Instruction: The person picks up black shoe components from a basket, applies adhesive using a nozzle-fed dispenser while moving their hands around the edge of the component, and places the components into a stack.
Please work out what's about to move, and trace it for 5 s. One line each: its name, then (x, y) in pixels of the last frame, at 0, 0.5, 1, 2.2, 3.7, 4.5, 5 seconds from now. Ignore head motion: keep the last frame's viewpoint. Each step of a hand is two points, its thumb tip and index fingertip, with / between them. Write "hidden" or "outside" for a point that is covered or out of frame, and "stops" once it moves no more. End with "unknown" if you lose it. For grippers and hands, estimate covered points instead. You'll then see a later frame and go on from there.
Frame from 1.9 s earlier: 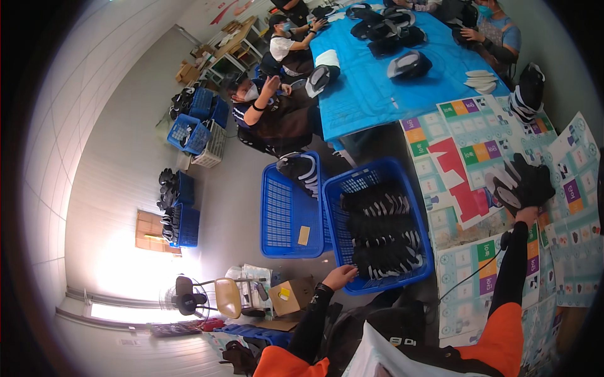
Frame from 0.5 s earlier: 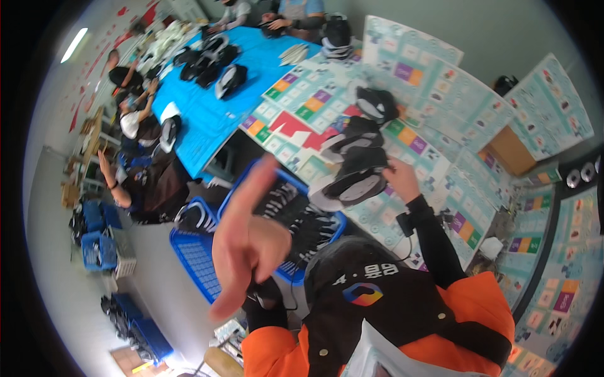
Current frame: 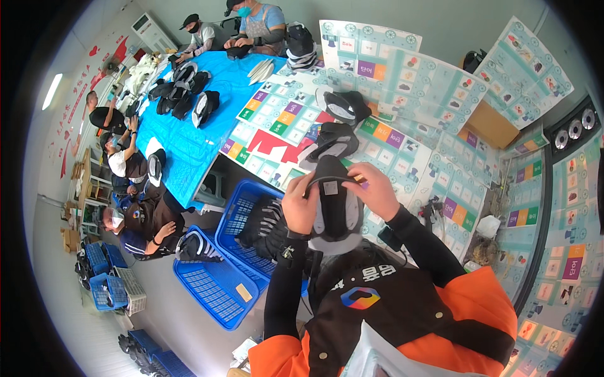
black and grey shoe upper: (334, 205) (344, 210) (349, 212) (399, 183) (395, 188) (404, 188) (389, 181)
adhesive spray gun with hose: (433, 209) (433, 209) (433, 209) (402, 214) (394, 212) (405, 208) (390, 211)
left hand: (317, 185)/(315, 172) (321, 202)/(321, 192) (331, 186)/(337, 184) (380, 185)/(380, 177) (373, 189)/(373, 179) (386, 185)/(383, 174) (370, 186)/(364, 181)
right hand: (347, 184)/(353, 175) (357, 194)/(359, 194) (355, 201)/(344, 180) (400, 222)/(397, 218) (393, 221)/(390, 219) (405, 217)/(404, 215) (392, 223)/(390, 215)

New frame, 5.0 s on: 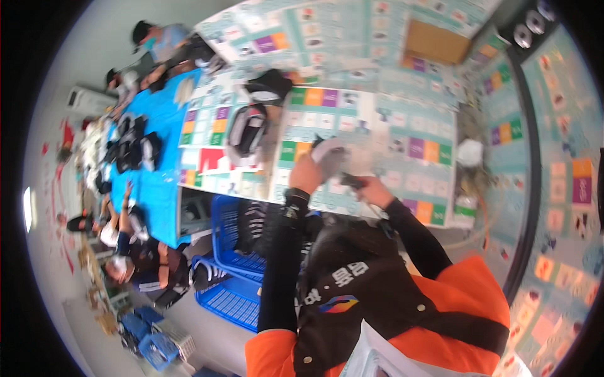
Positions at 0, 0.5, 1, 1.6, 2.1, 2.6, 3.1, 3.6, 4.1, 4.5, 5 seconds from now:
black and grey shoe upper: (327, 157) (115, 141) (98, 245) (98, 245) (98, 245) (98, 245) (98, 245) hidden hidden hidden hidden
black and grey shoe upper: (247, 133) (247, 133) (253, 135) (207, 218) (250, 240) (262, 230) (283, 230) (298, 182) (328, 175) (333, 176) (334, 174)
adhesive spray gun with hose: (351, 181) hidden hidden hidden hidden hidden hidden (395, 164) (397, 159) (373, 173) (359, 184)
left hand: (318, 165)/(310, 162) (150, 210)/(141, 212) (185, 307)/(205, 303) (224, 229)/(197, 220) (253, 203)/(245, 190) (259, 197)/(257, 188) (274, 178)/(284, 182) (277, 200)/(268, 187) (320, 175)/(318, 167) (324, 175)/(322, 169) (326, 174)/(325, 168)
right hand: (358, 192)/(354, 184) (384, 156)/(383, 145) (269, 115)/(274, 118) (247, 166)/(232, 155) (276, 183)/(273, 178) (293, 161)/(299, 162) (297, 179)/(288, 167) (344, 152)/(343, 143) (398, 175)/(404, 162) (376, 181)/(376, 176) (364, 190)/(363, 189)

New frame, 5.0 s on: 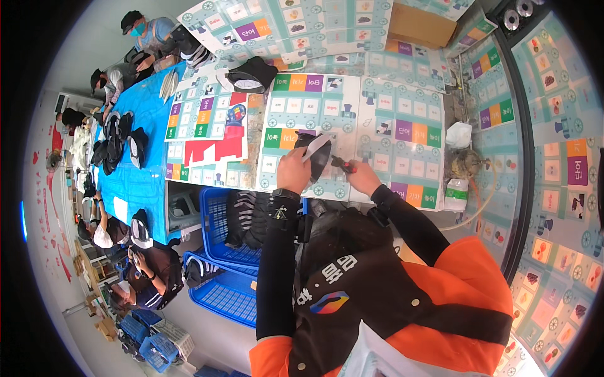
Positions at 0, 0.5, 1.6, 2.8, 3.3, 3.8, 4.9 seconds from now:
black and grey shoe upper: (315, 155) (313, 156) (315, 157) (316, 156) (118, 152) hidden (114, 218)
black and grey shoe upper: (251, 75) (251, 75) (251, 75) (251, 75) (251, 75) (287, 51) (274, 190)
left hand: (308, 157)/(306, 150) (303, 163)/(302, 155) (304, 162)/(303, 153) (305, 161)/(302, 152) (157, 200)/(146, 194) (276, 269)/(281, 270) (269, 176)/(259, 158)
right hand: (348, 172)/(347, 171) (345, 169)/(343, 168) (346, 173)/(345, 171) (347, 179)/(344, 175) (362, 139)/(362, 124) (303, 54)/(310, 45) (259, 240)/(279, 223)

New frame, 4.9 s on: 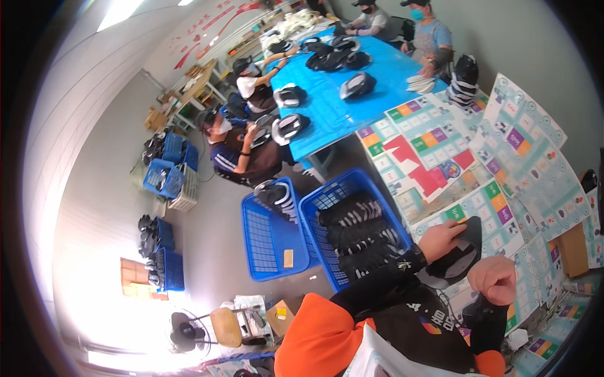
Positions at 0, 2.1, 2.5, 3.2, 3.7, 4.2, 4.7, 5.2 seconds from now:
black and grey shoe upper: (453, 254) (442, 261) (453, 247) (480, 253) (476, 252) (489, 243) (484, 250) (471, 248)
adhesive spray gun with hose: hidden hidden (500, 289) (490, 289) (487, 287) (494, 287) (488, 283) (475, 275)
left hand: (455, 242)/(463, 226) (439, 235)/(442, 234) (450, 220)/(454, 224) (470, 249)/(479, 239) (481, 259)/(474, 245) (491, 247)/(482, 237) (485, 253)/(481, 242) (465, 241)/(468, 232)
right hand: (490, 290)/(491, 290) (469, 242)/(469, 241) (459, 246)/(467, 226) (484, 293)/(493, 290) (478, 297)/(491, 295) (487, 290)/(490, 287) (484, 290)/(481, 290) (470, 281)/(468, 277)

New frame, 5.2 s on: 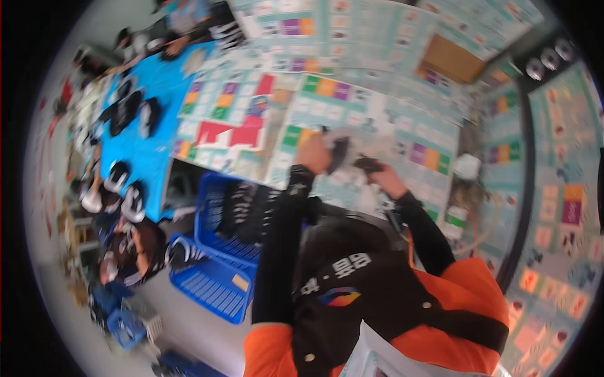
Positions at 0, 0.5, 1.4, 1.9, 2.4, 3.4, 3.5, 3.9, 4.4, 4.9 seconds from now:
black and grey shoe upper: (335, 151) (355, 149) (350, 150) (350, 148) (356, 147) (336, 157) (329, 162) (171, 134) (151, 104) (151, 104)
adhesive spray gun with hose: (369, 166) (374, 164) (363, 164) (367, 166) (373, 159) (414, 162) (414, 161) (406, 160) (414, 165) (414, 165)
left hand: (329, 148)/(327, 137) (345, 148)/(343, 136) (338, 153)/(334, 141) (339, 151)/(337, 141) (346, 147)/(343, 133) (321, 163)/(311, 154) (315, 167)/(307, 161) (202, 172)/(186, 158) (275, 235)/(274, 231) (308, 311)/(310, 311)
right hand: (371, 174)/(367, 171) (377, 173)/(378, 172) (368, 169)/(369, 171) (372, 175)/(372, 178) (377, 168)/(376, 164) (402, 174)/(406, 164) (409, 176)/(415, 165) (402, 162)/(402, 154) (363, 186)/(361, 181) (307, 219)/(307, 215)

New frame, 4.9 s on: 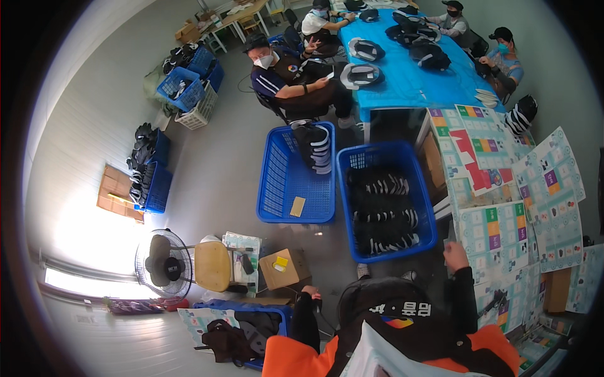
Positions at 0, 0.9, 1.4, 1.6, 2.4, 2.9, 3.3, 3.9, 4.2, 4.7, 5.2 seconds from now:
left hand: (319, 293)/(318, 294) (329, 281)/(331, 284) (337, 244)/(337, 247) (339, 235)/(338, 237) (343, 245)/(342, 251) (365, 247)/(363, 251) (359, 245)/(357, 248) (363, 240)/(361, 244) (375, 212)/(374, 215) (371, 210)/(371, 211) (360, 233)/(360, 234)
right hand: (444, 249)/(445, 246) (429, 216)/(430, 218) (420, 226)/(419, 229) (417, 235)/(419, 235) (405, 222)/(405, 224) (411, 232)/(411, 234) (409, 233)/(408, 235) (406, 234)/(405, 237) (405, 232)/(405, 235) (403, 233)/(402, 237) (403, 229)/(403, 229)

